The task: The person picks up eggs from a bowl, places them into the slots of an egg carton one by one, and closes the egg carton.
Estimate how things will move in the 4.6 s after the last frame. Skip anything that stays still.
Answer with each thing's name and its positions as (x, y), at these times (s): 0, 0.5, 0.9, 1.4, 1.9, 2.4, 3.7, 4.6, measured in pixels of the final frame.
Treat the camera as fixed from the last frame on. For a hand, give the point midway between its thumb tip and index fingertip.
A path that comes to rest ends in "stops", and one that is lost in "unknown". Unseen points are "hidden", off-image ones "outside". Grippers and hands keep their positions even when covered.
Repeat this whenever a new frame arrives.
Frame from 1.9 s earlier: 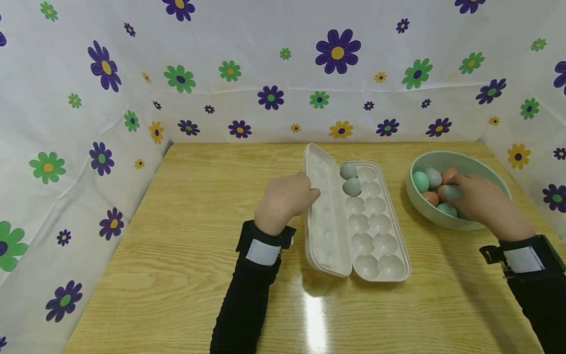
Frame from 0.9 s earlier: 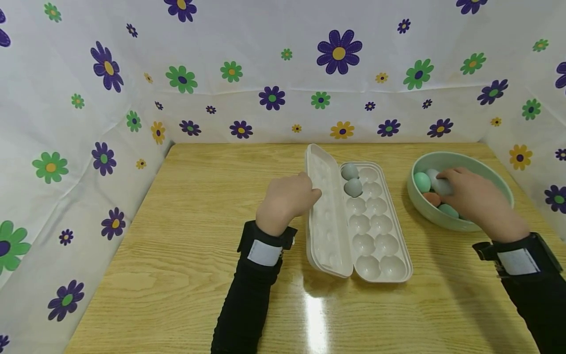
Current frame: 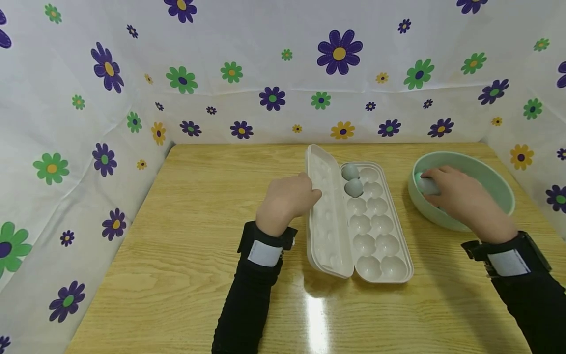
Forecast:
gray egg: (428, 185) (410, 186) (390, 187) (369, 191) (357, 193) (351, 195) (354, 204) (355, 205)
right hand: (405, 187) (389, 186) (371, 188) (352, 192) (339, 195) (335, 195) stops

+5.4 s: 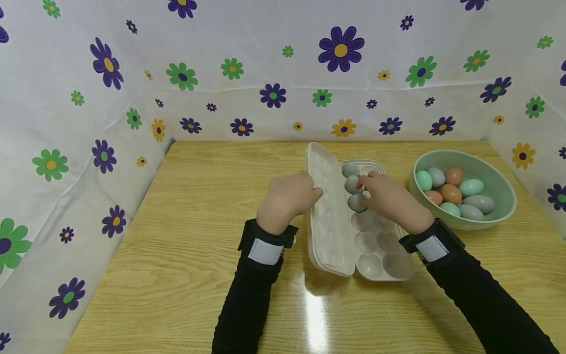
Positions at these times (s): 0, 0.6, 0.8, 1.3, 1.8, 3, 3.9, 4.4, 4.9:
right hand: (346, 195) (362, 192) (370, 191) (383, 185) (392, 183) (420, 191) (424, 198) stops

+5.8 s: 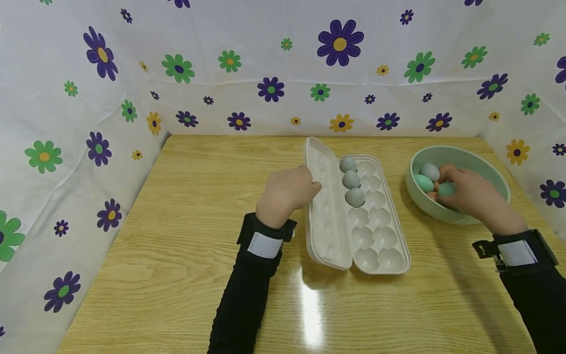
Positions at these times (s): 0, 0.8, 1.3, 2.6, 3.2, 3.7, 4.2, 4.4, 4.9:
mint green egg: (447, 190) (440, 184) (427, 185) (395, 196) (380, 198) (366, 203) (356, 207) stops
right hand: (416, 189) (411, 186) (401, 187) (372, 196) (358, 201) (345, 205) (336, 207) stops

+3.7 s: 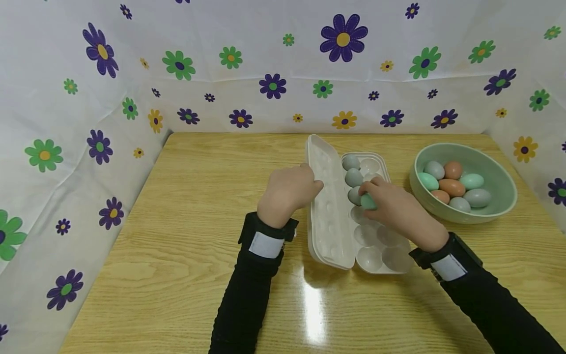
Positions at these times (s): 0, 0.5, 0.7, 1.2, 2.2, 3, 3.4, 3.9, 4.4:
mint green egg: (369, 202) (359, 205) (357, 207) (357, 207) (360, 209) stops

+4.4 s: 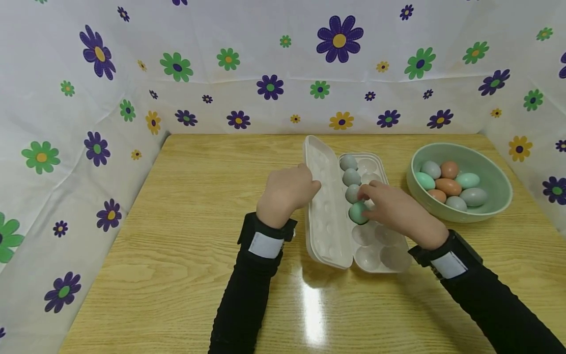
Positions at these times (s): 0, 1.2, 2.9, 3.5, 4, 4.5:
right hand: (347, 206) (391, 186) unknown

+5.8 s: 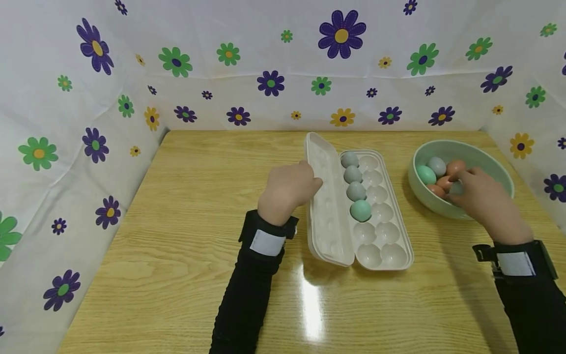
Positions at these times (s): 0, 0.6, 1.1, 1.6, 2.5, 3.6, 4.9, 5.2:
gray egg: (456, 188) (448, 189) (429, 193) (403, 204) (368, 217) (365, 229) (361, 243) (362, 240)
right hand: (428, 189) (417, 187) (402, 192) (377, 203) (344, 216) (340, 222) stops

